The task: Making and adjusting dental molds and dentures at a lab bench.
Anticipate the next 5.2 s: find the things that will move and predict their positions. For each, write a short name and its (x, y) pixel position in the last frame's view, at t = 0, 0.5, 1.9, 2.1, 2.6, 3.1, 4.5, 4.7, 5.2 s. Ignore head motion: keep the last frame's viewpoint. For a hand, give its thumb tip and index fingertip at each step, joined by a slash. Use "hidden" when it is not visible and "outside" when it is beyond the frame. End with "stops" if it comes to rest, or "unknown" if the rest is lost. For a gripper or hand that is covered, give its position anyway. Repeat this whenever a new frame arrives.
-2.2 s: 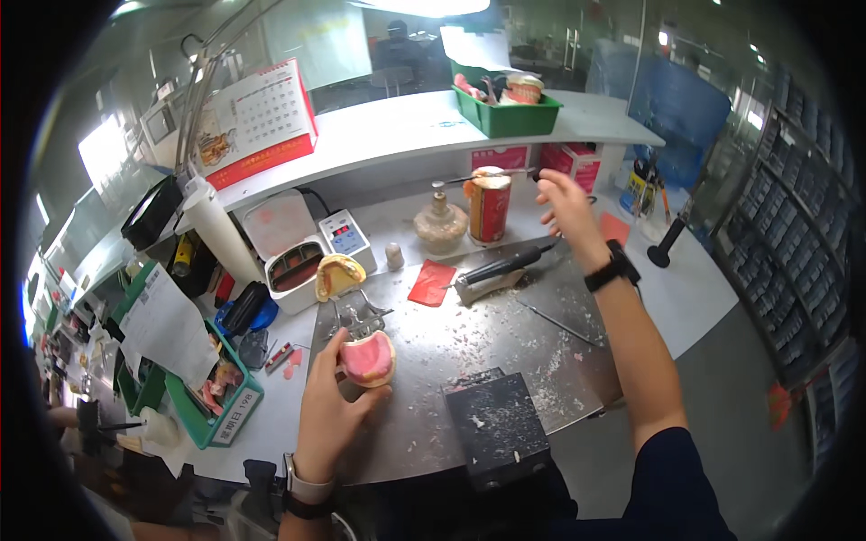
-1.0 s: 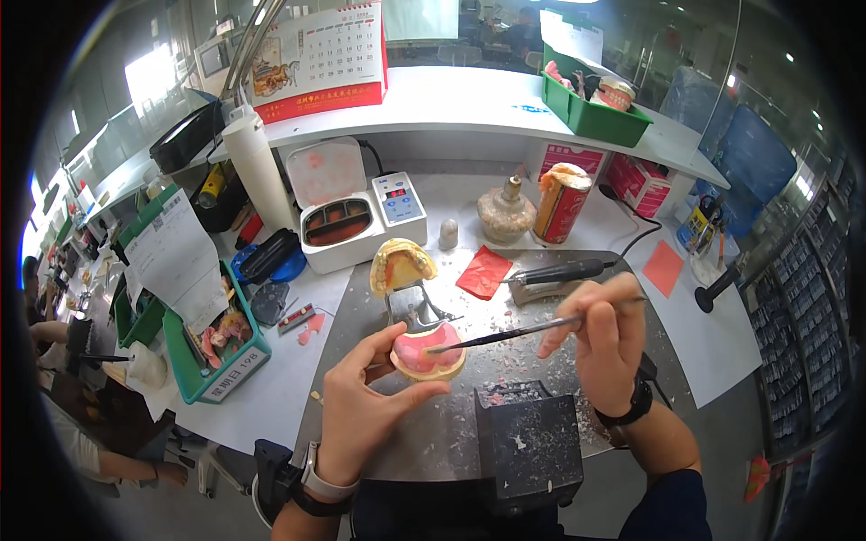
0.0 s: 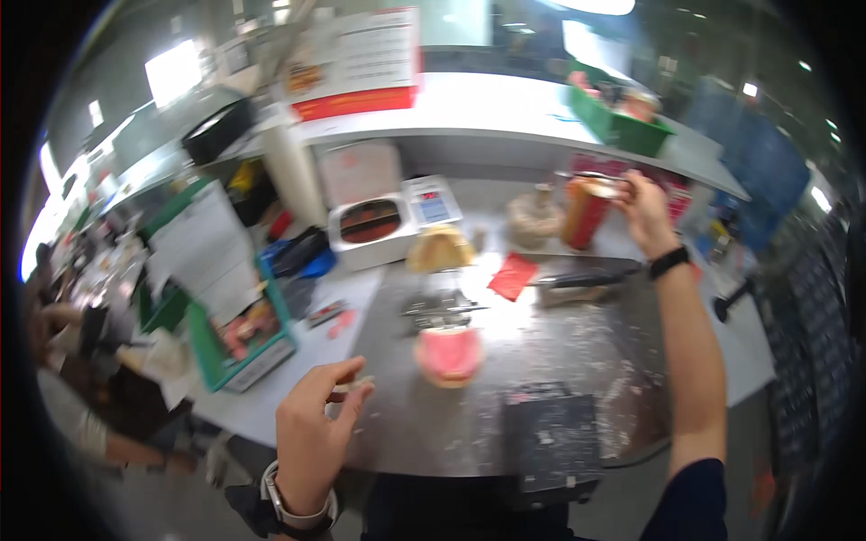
small artificial tooth: hidden hidden hidden hidden (408, 406) (377, 201) hidden (353, 388) (364, 403)
left hand: (367, 398)/(352, 365) (354, 335)/(343, 331) (376, 401)/(405, 387) (343, 323)/(322, 294) (400, 431)/(374, 413) (318, 403)/(330, 409) (326, 386)/(306, 347) (354, 399)/(341, 371) (370, 416)/(362, 398)
right hand: (631, 169)/(625, 177) (690, 202)/(683, 188) (444, 457)/(436, 493) (455, 406)/(435, 416) (438, 403)/(422, 392) (390, 190)/(391, 183) (354, 248)/(345, 244) (367, 386)/(346, 382) (387, 412)/(358, 403)

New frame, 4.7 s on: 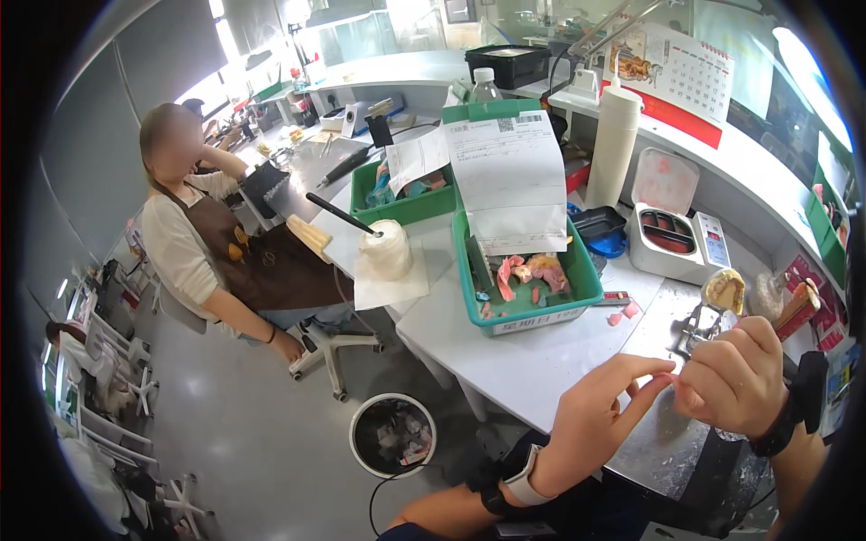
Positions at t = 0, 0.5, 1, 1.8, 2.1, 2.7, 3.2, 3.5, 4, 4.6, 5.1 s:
metal articulator with dental casts and pink wax denture: (701, 329) (701, 329) (701, 329) (701, 329) (701, 329) (703, 375) (729, 402) stops
small artificial tooth: (674, 377) (671, 393) (679, 316) (737, 445) (752, 424) (771, 394) (747, 419) (741, 418) (741, 417) (740, 418) hidden
left hand: (657, 387)/(664, 359) (657, 407)/(664, 389) (651, 396)/(655, 386) (718, 462)/(735, 435) (722, 483)/(733, 470) (691, 422)/(706, 343) (723, 449)/(715, 375) (718, 449)/(712, 376) (717, 447)/(712, 375) (721, 447)/(711, 379) (722, 439)/(710, 380)
right hand: (687, 380)/(692, 370) (691, 407)/(686, 392) (702, 346)/(691, 317) (733, 475)/(738, 457) (744, 488)/(751, 481) (770, 414)/(776, 399) (749, 430)/(752, 416) (743, 430)/(745, 414) (749, 426)/(744, 415) (746, 428)/(744, 422) (823, 304)/(813, 308)

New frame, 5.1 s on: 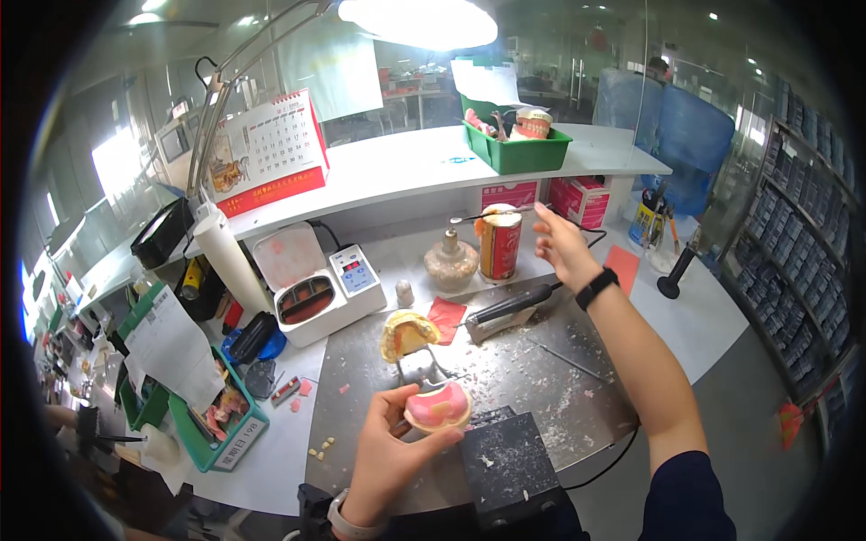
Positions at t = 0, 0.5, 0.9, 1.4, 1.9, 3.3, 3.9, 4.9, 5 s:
metal articulator with dental casts and pink wax denture: (437, 403) (441, 404) (438, 403) (440, 403) (411, 391) (385, 382) stops
metal wax knife: (501, 212) (548, 367) (545, 382) (540, 384) (570, 223) (501, 214) stops
black and silver rotary handpiece: (511, 306) (511, 306) (511, 306) (511, 306) (511, 306) (525, 287) (499, 332) (552, 335) (559, 330)
small artificial tooth: hidden hidden hidden hidden hidden (320, 419) (329, 397) hidden hidden
left hand: (459, 435)/(415, 391) (466, 437)/(417, 391) (462, 436)/(417, 390) (464, 436)/(416, 391) (426, 432)/(376, 365) (322, 425)/(318, 417) (329, 410)/(327, 396) (479, 350)/(474, 323) (496, 331)/(490, 307)
right hand: (540, 205)/(535, 216) (613, 340)/(593, 342) (590, 362)/(573, 369) (589, 362)/(574, 369) (597, 204)/(580, 213) (516, 298)/(513, 274) (487, 347)/(505, 330) (506, 331)/(523, 327) (518, 325)/(519, 309)

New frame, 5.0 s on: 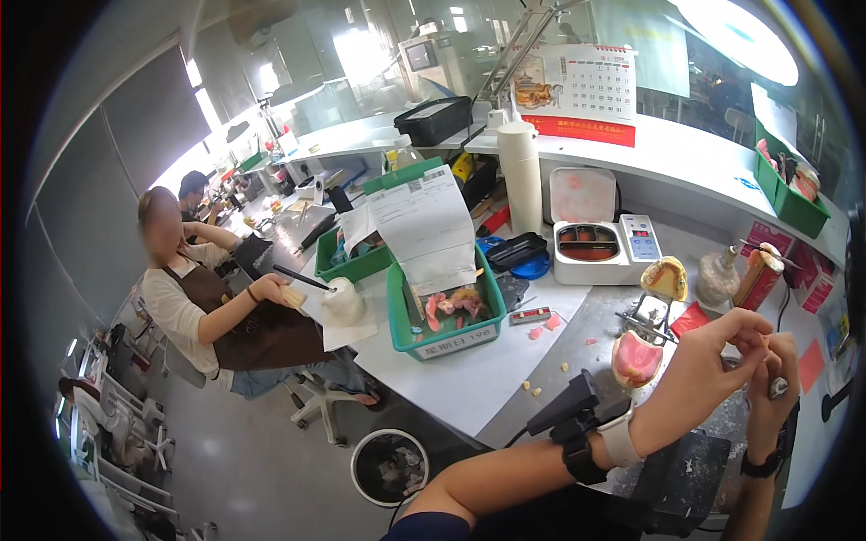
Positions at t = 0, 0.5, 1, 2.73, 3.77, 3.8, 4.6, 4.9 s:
black and silver rotary handpiece: (778, 383) (779, 404) (796, 390) (800, 399) (735, 427) (733, 430) (722, 433) (723, 436)
left hand: (760, 354)/(764, 331) (753, 369)/(762, 340) (755, 374)/(758, 354) (756, 384)/(755, 371) (719, 430)/(729, 415) (721, 437)/(731, 420) (715, 450)/(725, 429) (716, 450)/(725, 428)
right hand: (757, 360)/(763, 347) (753, 381)/(763, 357) (778, 371)/(781, 348) (780, 387)/(790, 364) (707, 459)/(740, 418) (705, 464)/(741, 418) (696, 477)/(733, 425) (698, 476)/(733, 426)

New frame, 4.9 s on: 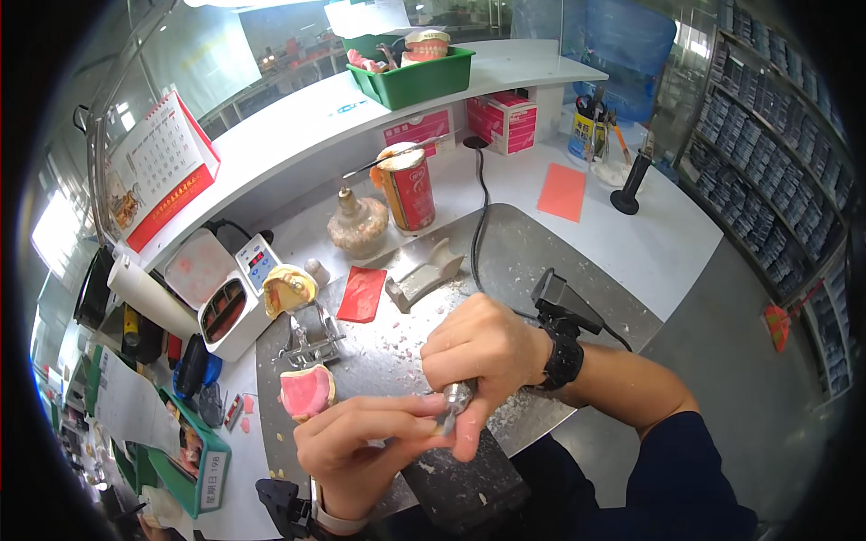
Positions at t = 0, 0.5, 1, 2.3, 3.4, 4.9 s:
metal articulator with dental casts and pink wax denture: (307, 385) (307, 385) (307, 385) (366, 408) (362, 410) (355, 408)
black and silver rotary handpiece: (460, 392) (439, 237) (432, 257) stops
small artificial tooth: (440, 423) hidden hidden (376, 405) (366, 414) (371, 415)
left hand: (445, 432)/(423, 415) (358, 489)/(351, 469) (334, 432)/(311, 408) (410, 444)/(337, 392) (405, 446)/(332, 392) (376, 425)/(359, 414)
right hand: (460, 459)/(460, 378) (419, 262)/(402, 257) (374, 438)/(342, 426) (385, 401)/(375, 389) (378, 416)/(373, 400) (379, 418)/(376, 406)

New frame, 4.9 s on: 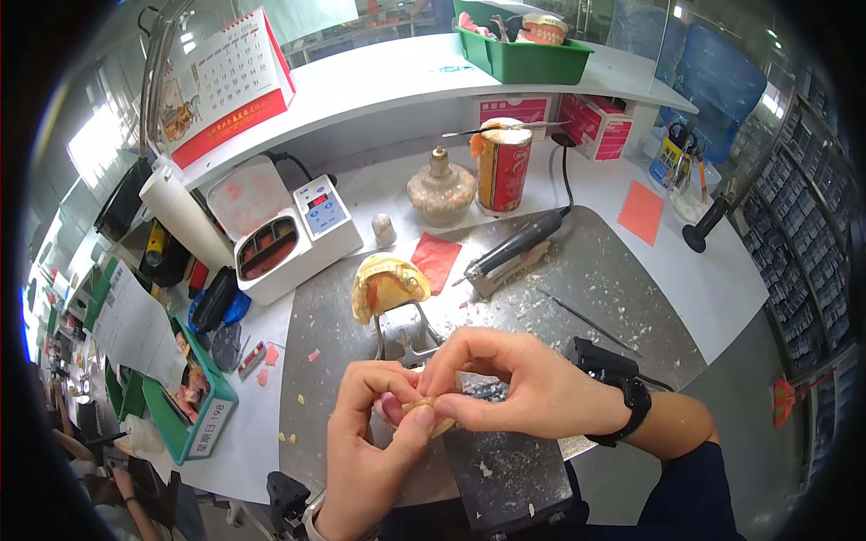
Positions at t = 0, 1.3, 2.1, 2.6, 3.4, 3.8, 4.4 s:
metal articulator with dental casts and pink wax denture: (406, 390) (407, 393) (405, 386) (405, 388) (358, 374) (418, 375) (437, 384)
left hand: (430, 414)/(413, 398) (440, 435)/(410, 396) (429, 420)/(411, 401) (440, 427)/(362, 364) (371, 440)/(307, 368) (455, 430)/(389, 362) (481, 429)/(425, 380)
right hand: (443, 409)/(438, 394) (445, 413)/(436, 396) (445, 410)/(434, 394) (438, 283)/(425, 258) (426, 390)/(390, 357) (430, 253)/(416, 234) (479, 410)/(473, 387)

